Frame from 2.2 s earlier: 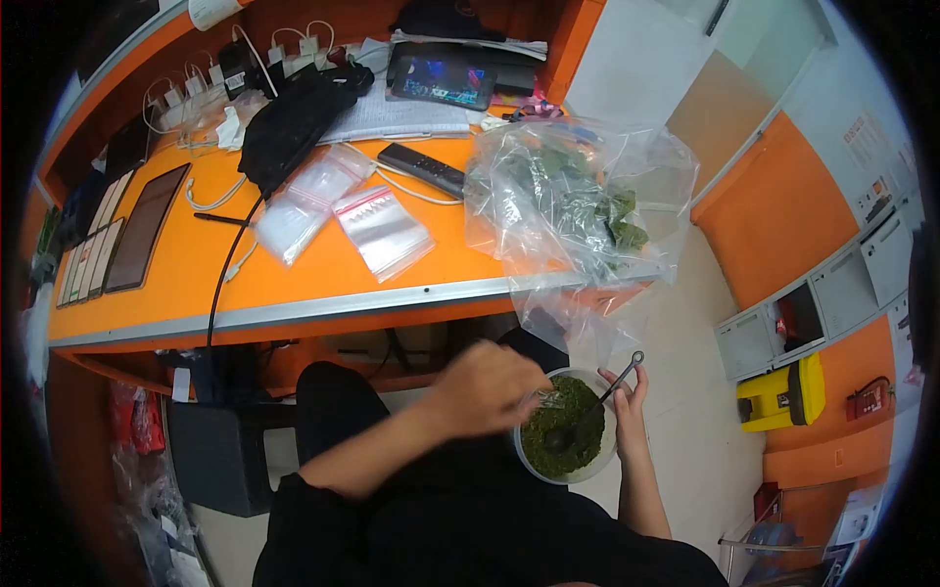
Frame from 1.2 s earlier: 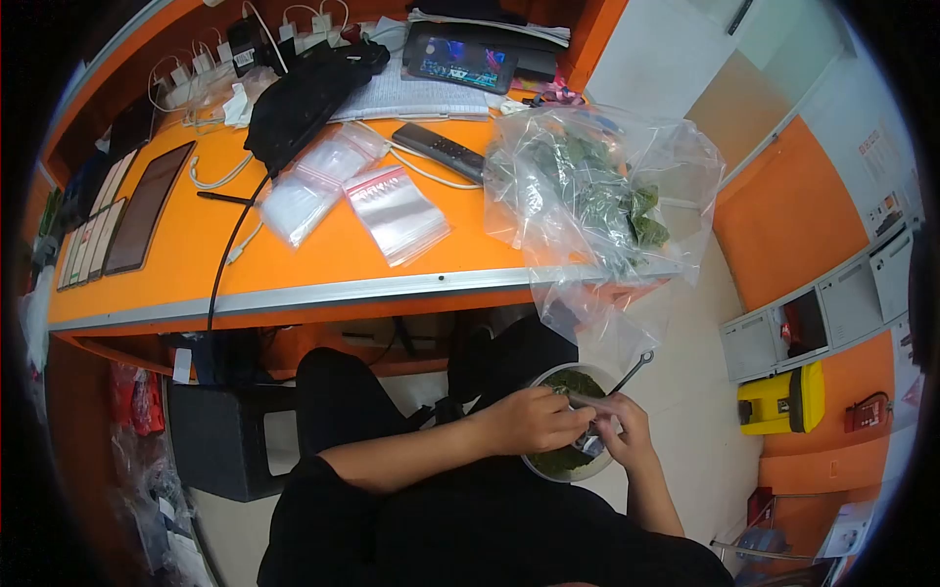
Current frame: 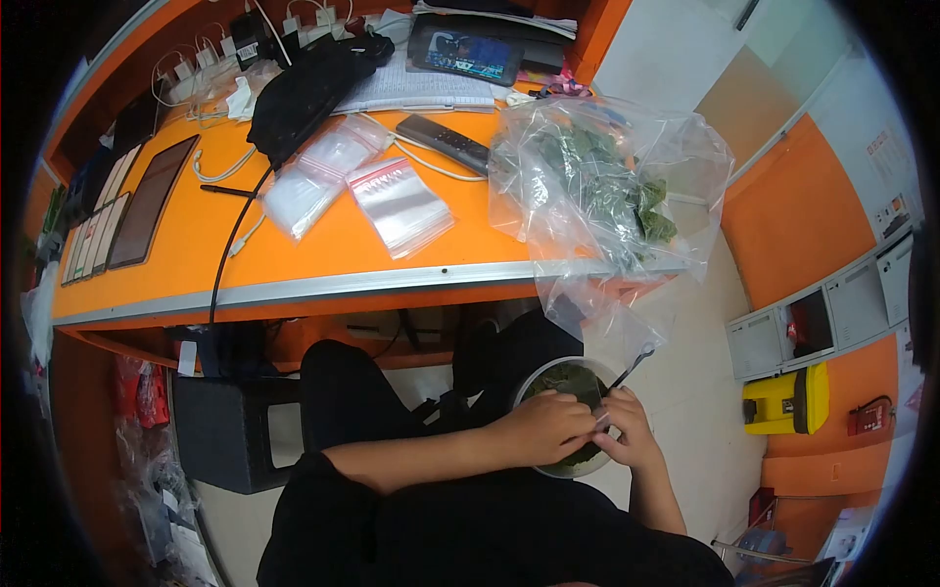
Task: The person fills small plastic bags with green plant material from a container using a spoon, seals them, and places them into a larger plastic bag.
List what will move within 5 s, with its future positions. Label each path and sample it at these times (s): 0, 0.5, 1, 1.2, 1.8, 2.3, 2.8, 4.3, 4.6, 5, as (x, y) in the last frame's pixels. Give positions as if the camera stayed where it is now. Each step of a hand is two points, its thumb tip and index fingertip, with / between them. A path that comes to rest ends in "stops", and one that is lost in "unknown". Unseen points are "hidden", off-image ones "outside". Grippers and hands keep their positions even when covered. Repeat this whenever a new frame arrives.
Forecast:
long black spoon: (617, 383) (617, 383) (617, 383) (617, 383) (617, 383) (617, 383) (617, 383) (617, 428) (609, 436) (614, 429)
small clear zip bag: (599, 424) (593, 430) (596, 433) (596, 436) (591, 420) (593, 419) (583, 422) (566, 394) stops
left hand: (593, 439)/(580, 431) (585, 438)/(576, 432) (583, 447)/(586, 423) (594, 462)/(614, 406) (594, 437)/(604, 389) (591, 442)/(610, 389) (589, 439)/(593, 404) (579, 407)/(575, 375) stops
right hand: (587, 439)/(602, 428) (596, 435)/(607, 430) (605, 432)/(616, 429) (603, 428)/(612, 426) (593, 426)/(598, 417) (608, 426)/(600, 418) (603, 438)/(601, 428) (614, 445)/(618, 438) (624, 445)/(625, 441) (650, 425)/(650, 414)

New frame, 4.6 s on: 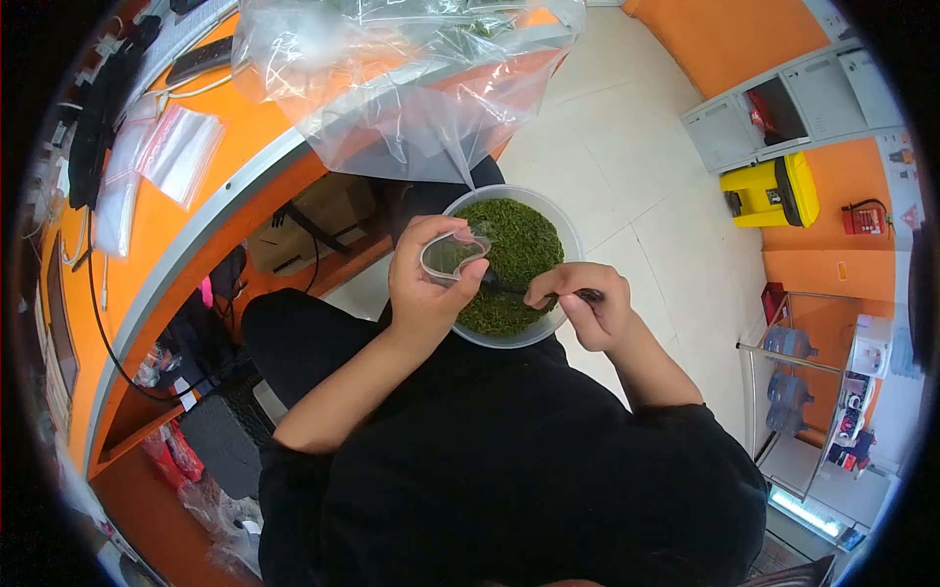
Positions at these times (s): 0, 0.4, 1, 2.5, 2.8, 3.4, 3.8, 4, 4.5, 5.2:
long black spoon: (532, 292) (539, 279) (577, 238) (579, 272) (572, 269) (587, 257) (621, 240) (651, 221) (555, 210) (555, 210)
small clear zip bag: (457, 254) (458, 253) (454, 250) (502, 273) (505, 267) (496, 258) (493, 256) (491, 252) (509, 256) (517, 259)
left hand: (484, 264)/(458, 223) (485, 264)/(460, 224) (482, 260)/(456, 221) (532, 284)/(524, 232) (532, 281)/(519, 223) (521, 273)/(502, 216) (510, 272)/(495, 219) (509, 264)/(496, 224) (503, 254)/(497, 239) (500, 262)/(501, 261)
right hand: (563, 296)/(562, 291) (594, 257)/(590, 240) (644, 200)/(634, 187) (667, 281)/(675, 240) (643, 284)/(643, 223) (694, 251)/(702, 203) (751, 226)/(754, 183) (770, 213)/(768, 179) (554, 252)/(554, 231) (549, 257)/(557, 254)

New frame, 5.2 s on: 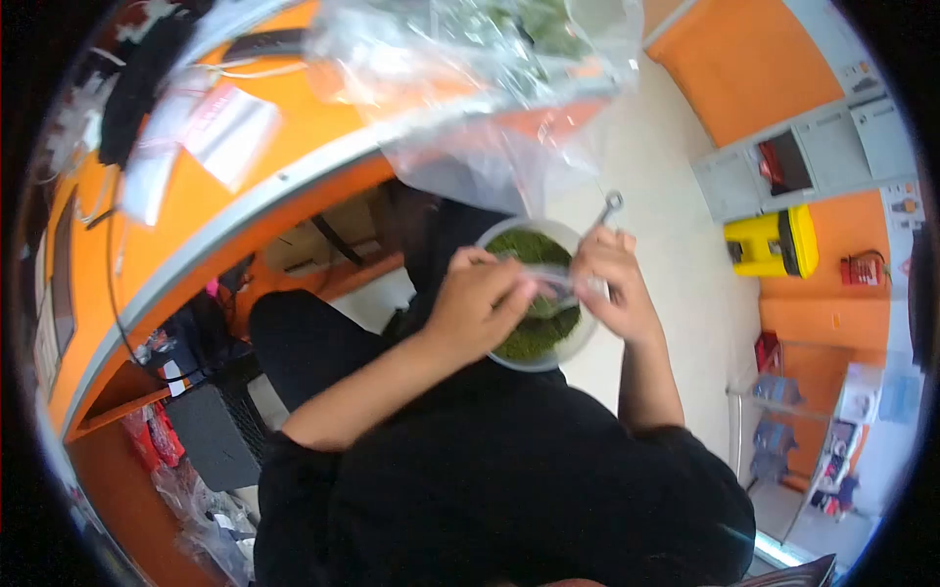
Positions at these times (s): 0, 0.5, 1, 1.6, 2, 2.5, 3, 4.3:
round plastic container of green plant material: (533, 295) (533, 295) (533, 295) (533, 295) (533, 295) (529, 294) (549, 288) (209, 105)
small clear zip bag: (548, 289) (534, 312) (533, 329) (523, 315) (541, 303) hidden hidden hidden
left hand: (534, 290)/(533, 289) (521, 304)/(514, 308) (526, 309)/(522, 309) (527, 329)/(524, 317) (525, 323)/(528, 292) (487, 367)/(483, 335) (279, 217)/(300, 208) (86, 200)/(74, 180)
right hand: (576, 290)/(584, 287) (546, 316)/(562, 313) (540, 319)/(561, 320) (541, 323)/(557, 321) (592, 286)/(569, 285) (654, 41)/outside (602, 288)/(593, 257) outside

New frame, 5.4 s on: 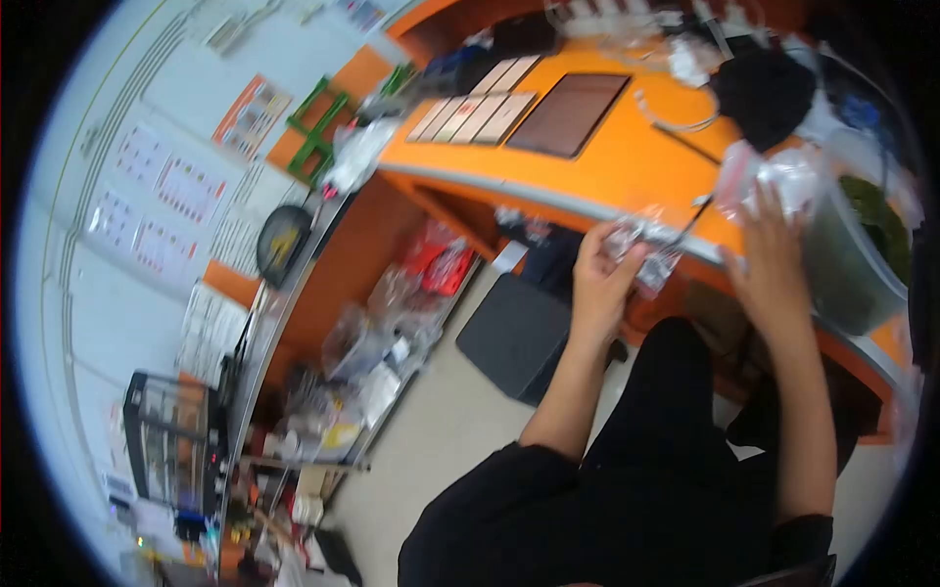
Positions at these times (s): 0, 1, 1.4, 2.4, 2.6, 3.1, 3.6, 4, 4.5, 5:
round plastic container of green plant material: (855, 242) (855, 242) (855, 242) (894, 391) (818, 493) (747, 461) (759, 440) (772, 431) stops
small clear zip bag: (646, 252) (711, 312) (725, 336) (696, 376) (730, 388) (713, 408) (757, 379) (786, 384) (802, 403) (806, 409)
stack of clear zip bags with red strips: (764, 183) (754, 201) (755, 220) stops
left hand: (642, 248)/(628, 223) (701, 318)/(673, 263) (717, 339)/(696, 277) (691, 345)/(686, 351) (718, 380)/(712, 383) (720, 382)/(716, 390) (755, 368)/(750, 367) (784, 386)/(778, 385) (809, 423)/(798, 421) (800, 439)/(795, 426)
right hand: (733, 248)/(749, 204) (729, 267)/(724, 232) (746, 329)/(750, 279) unknown

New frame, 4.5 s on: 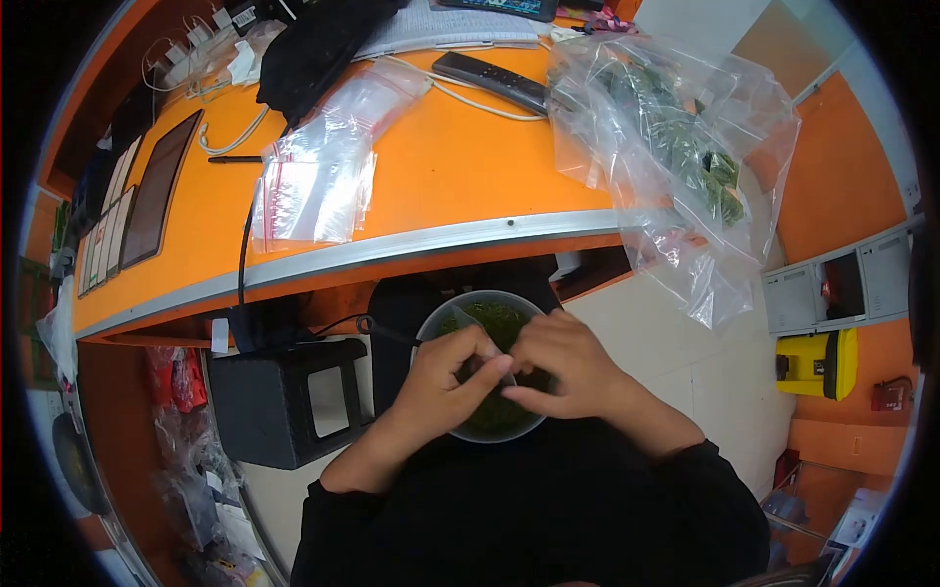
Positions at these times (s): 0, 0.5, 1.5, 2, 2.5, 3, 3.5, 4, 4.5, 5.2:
long black spoon: (404, 340) (404, 340) (404, 340) (404, 340) (400, 365) (536, 384) (509, 412) (504, 421) (555, 353) (578, 355)
small clear zip bag: (482, 349) (496, 348) (492, 375) (366, 360) (309, 376) (379, 373) (423, 372) (423, 368) (382, 366) (460, 375)
left hand: (507, 363)/(492, 368) (507, 386)/(489, 378) (495, 405)/(511, 329) (399, 386)/(360, 305) (290, 389)/(289, 318) (384, 384)/(391, 327) (423, 378)/(434, 330) (428, 371)/(436, 328) (385, 371)/(383, 316) (466, 394)/(468, 336)
right hand: (515, 379)/(526, 361) (517, 377)/(531, 375) (525, 396)/(508, 393) (460, 350)/(441, 314) (405, 378)/(379, 355) (548, 393)/(552, 387) (544, 402)/(540, 397) (554, 412)/(555, 408) (628, 294)/(615, 286) (695, 318)/(684, 293)

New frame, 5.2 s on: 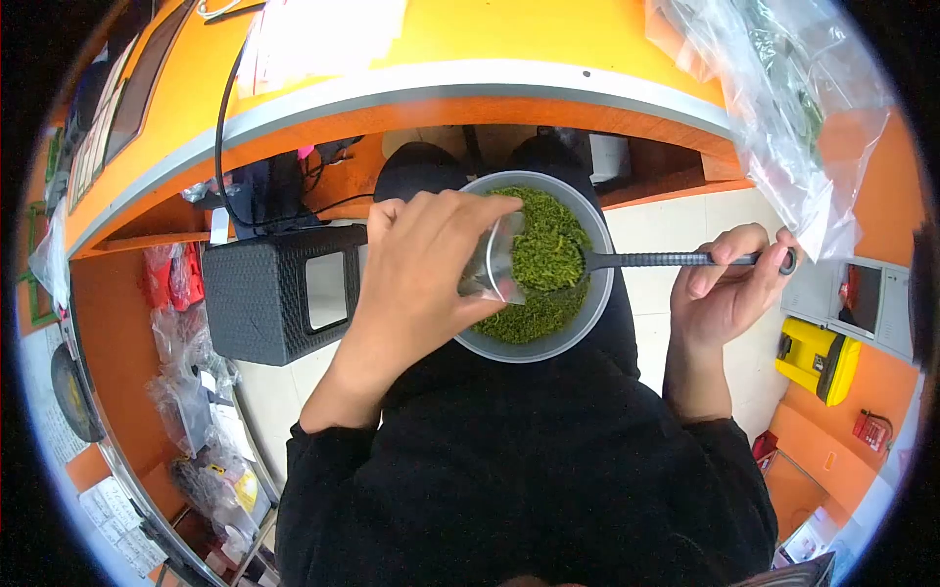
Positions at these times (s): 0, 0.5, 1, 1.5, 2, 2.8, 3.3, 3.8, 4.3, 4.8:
long black spoon: (654, 260) (611, 275) (654, 257) (581, 187) stops
small clear zip bag: (492, 260) (513, 254) (483, 260) (408, 210) (444, 220) (500, 238) (516, 261) (527, 288) (549, 292) (553, 305)
left hand: (495, 288)/(512, 207) (529, 280)/(537, 205) (521, 298)/(525, 204) (330, 168)/(416, 142) (382, 175)/(446, 167) (469, 219)/(484, 210) (482, 247)/(485, 237) (505, 282)/(509, 271) (515, 287)/(519, 281) (527, 303)/(529, 301)
right hand: (788, 255)/(783, 219) (731, 327)/(727, 195) (805, 287)/(834, 219) (650, 233)/(651, 183) outside/(851, 518) (545, 251)/(559, 216) (560, 269)/(578, 261) (565, 290)/(589, 282) (552, 299)/(569, 281) (557, 315)/(572, 304)

